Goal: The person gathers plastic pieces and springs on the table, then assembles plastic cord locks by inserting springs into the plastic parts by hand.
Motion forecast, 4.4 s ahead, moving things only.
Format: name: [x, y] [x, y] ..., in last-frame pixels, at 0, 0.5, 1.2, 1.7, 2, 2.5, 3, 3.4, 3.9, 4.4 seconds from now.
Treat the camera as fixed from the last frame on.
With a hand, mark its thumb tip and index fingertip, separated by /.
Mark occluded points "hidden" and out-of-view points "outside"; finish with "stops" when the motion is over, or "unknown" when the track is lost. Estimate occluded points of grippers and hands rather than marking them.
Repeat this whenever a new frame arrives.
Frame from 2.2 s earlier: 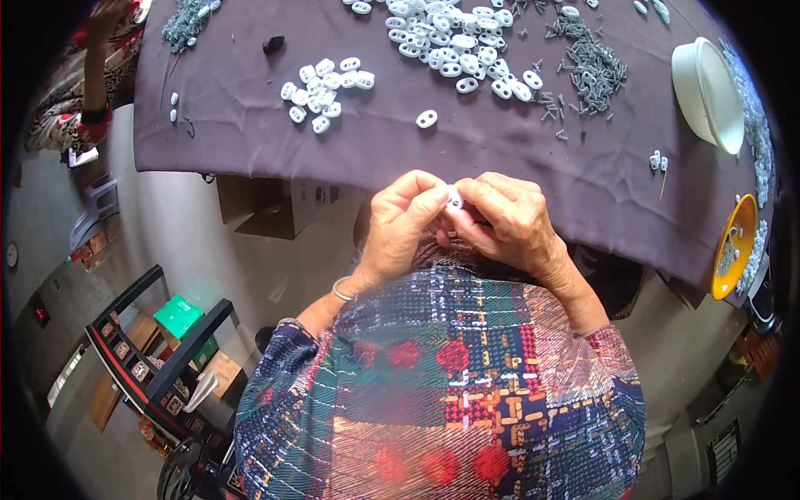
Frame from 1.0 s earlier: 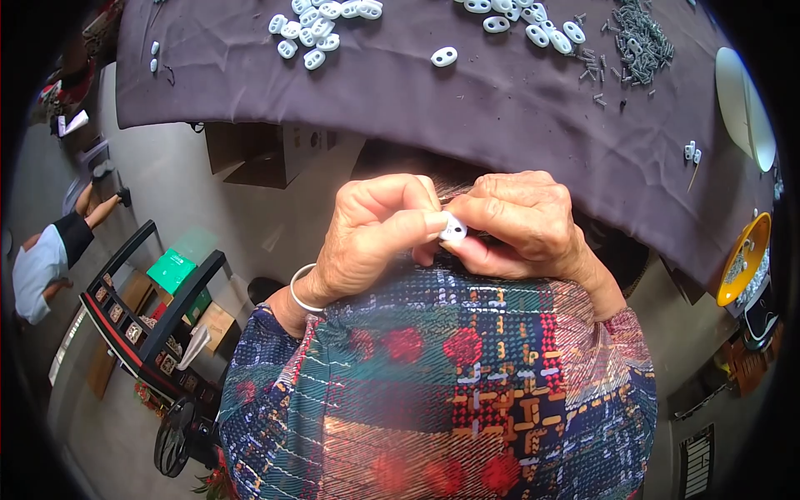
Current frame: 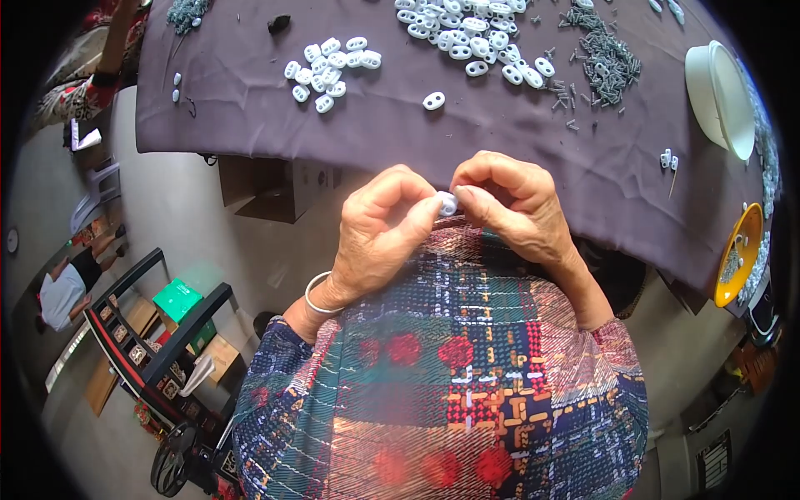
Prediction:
white two-hole cord lock: [446, 204] [448, 188] [336, 87] [350, 72] stops
left hand: [436, 204]/[432, 206] [449, 190]/[447, 188] [355, 78]/[346, 73] [486, 78]/[489, 61] [502, 113]/[504, 98] [479, 138]/[483, 106] [422, 104]/[416, 83] [477, 86]/[482, 69] [513, 77]/[512, 63] [489, 124]/[492, 107]
right hand: [462, 196]/[457, 188] [463, 183]/[465, 186] [524, 137]/[528, 134] [582, 112]/[586, 106] [583, 110]/[587, 103] [555, 100]/[560, 96] [539, 142]/[541, 131] [524, 152]/[529, 142] [527, 147]/[534, 139] [535, 140]/[539, 136]

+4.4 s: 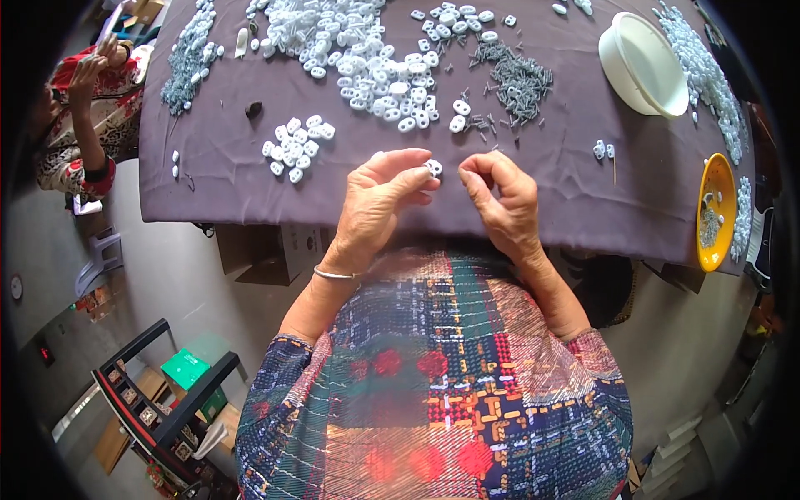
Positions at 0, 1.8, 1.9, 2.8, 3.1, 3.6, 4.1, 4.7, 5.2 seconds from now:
small white plastic plunger: [432, 167] [420, 186] [419, 186] [437, 172] [483, 148] [479, 155] [459, 170] [444, 182] [440, 185]
small metal spring: hidden hidden hidden hidden [450, 163] [455, 160] [445, 178] [436, 182] [431, 184]
left hand: [421, 170]/[424, 155] [417, 191]/[411, 177] [415, 189]/[409, 175] [430, 182]/[436, 175] [416, 170]/[412, 153] [450, 166]/[445, 159] [432, 182]/[429, 162] [435, 192]/[427, 170] [430, 192]/[424, 176]
right hand: [464, 173]/[468, 169] [451, 176]/[449, 167] [452, 174]/[450, 164] [444, 171]/[441, 164] [490, 149]/[485, 144] [484, 158]/[478, 154] [467, 175]/[459, 169] [453, 185]/[448, 182] [446, 186]/[442, 189]

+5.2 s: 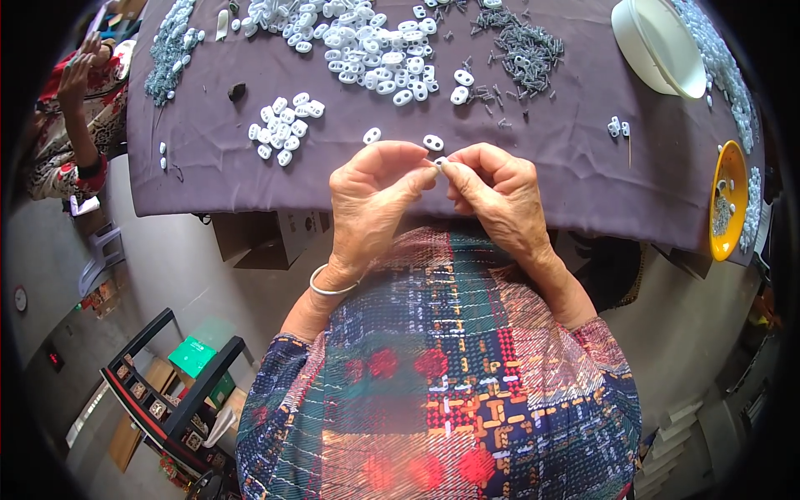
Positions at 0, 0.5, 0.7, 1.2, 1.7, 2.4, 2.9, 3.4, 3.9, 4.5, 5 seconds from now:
small white plastic plunger: [441, 162] [442, 152] [450, 145] [451, 151] [439, 156] [434, 165] [430, 175] [432, 169] [436, 158] stops
small metal spring: [431, 161] [428, 159] [426, 158] [425, 160] [425, 160] [428, 170] [425, 179] [424, 170] [429, 165] stops
left hand: [430, 170]/[423, 152] [411, 153]/[421, 149] [416, 158]/[410, 144] [418, 164]/[413, 154] [425, 171]/[415, 146] [424, 179]/[415, 153] [424, 185]/[415, 160] [427, 177]/[423, 161] [418, 172]/[424, 165] [422, 165]/[426, 162] [423, 165]/[426, 164]
right hand: [448, 163]/[444, 166] [448, 151]/[443, 159] [454, 145]/[450, 151] [456, 150]/[452, 157] [445, 156]/[440, 159] [440, 167]/[437, 167] [435, 174]/[437, 177] [436, 169]/[439, 176] [441, 156]/[440, 165] stops

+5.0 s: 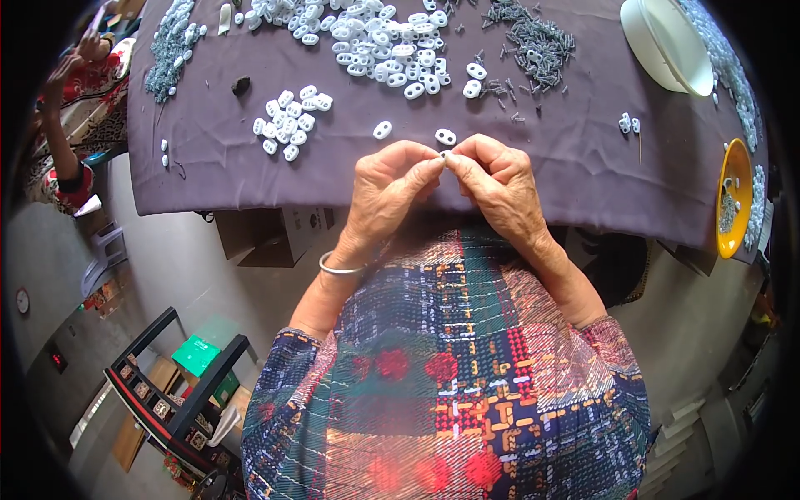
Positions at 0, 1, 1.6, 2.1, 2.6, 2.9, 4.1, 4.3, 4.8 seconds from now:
white oval cord lock housing: [381, 130] [381, 130] [381, 130] [381, 130] [381, 130] [380, 129] [408, 145] [425, 156] [429, 169]
small white plastic plunger: [446, 154] [448, 147] [454, 145] [459, 143] [491, 129] [480, 138] [475, 144] [475, 145] [469, 147]
small metal spring: [442, 155] [443, 153] [446, 150] [449, 147] [481, 132] [469, 142] [464, 148] [463, 149] [457, 151]
left hand: [436, 160]/[438, 160] [434, 155]/[438, 153] [442, 152]/[444, 150] [420, 145]/[422, 140] [367, 157]/[356, 140] [387, 135]/[369, 124] [397, 144]/[400, 135] [409, 152]/[413, 143] [429, 171]/[428, 159]

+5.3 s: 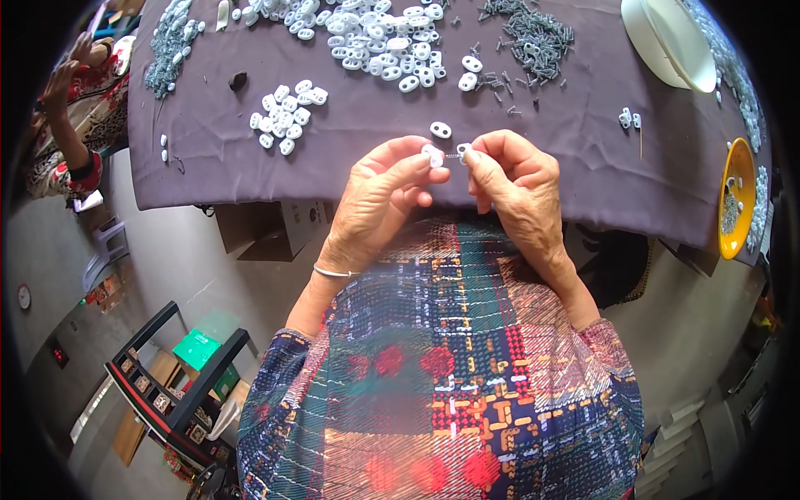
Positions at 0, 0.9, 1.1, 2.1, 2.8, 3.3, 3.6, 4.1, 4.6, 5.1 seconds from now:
white oval cord lock housing: [432, 155] [433, 167] [434, 169] [431, 178] [431, 178] [430, 164] [432, 146] [438, 141] [445, 142] [443, 146]
small white plastic plunger: [464, 151] [451, 158] [448, 161] hidden [441, 173] [436, 162] hidden hidden hidden hidden
left hand: [421, 155]/[425, 143] [420, 165]/[425, 152] [419, 167]/[424, 157] [420, 180]/[425, 171] [422, 179]/[426, 171] [423, 166]/[426, 160] [425, 145]/[426, 140] [425, 136]/[426, 134] [435, 137]/[437, 140] [433, 143]/[436, 143]
right hand: [468, 153]/[466, 159] [456, 159]/[457, 163] [454, 161]/[455, 166] unknown

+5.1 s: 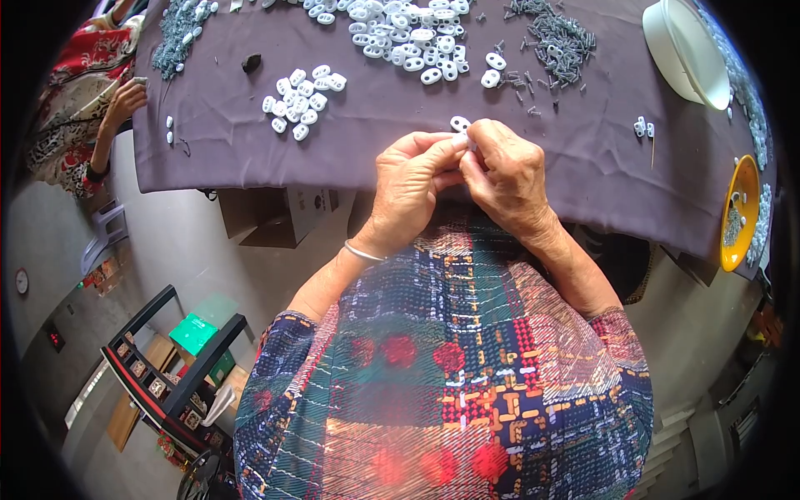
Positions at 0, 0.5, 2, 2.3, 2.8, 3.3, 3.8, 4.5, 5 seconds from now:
white oval cord lock housing: [462, 141] [461, 146] [448, 143] [450, 151] hidden hidden hidden hidden [427, 150]
left hand: [452, 137]/[454, 137] [453, 143]/[455, 143] [438, 140]/[440, 134] [443, 148]/[444, 134] [451, 145]/[449, 142] [449, 133]/[448, 126] [456, 138]/[453, 131] [435, 135]/[441, 121] [421, 142]/[418, 125]
right hand: [471, 150]/[475, 140] [472, 157]/[473, 142] [479, 127]/[477, 135] [481, 128]/[477, 136] [468, 130]/[465, 140] [473, 123]/[469, 127] [473, 124]/[466, 129] [474, 118]/[470, 122] [476, 121]/[472, 125]

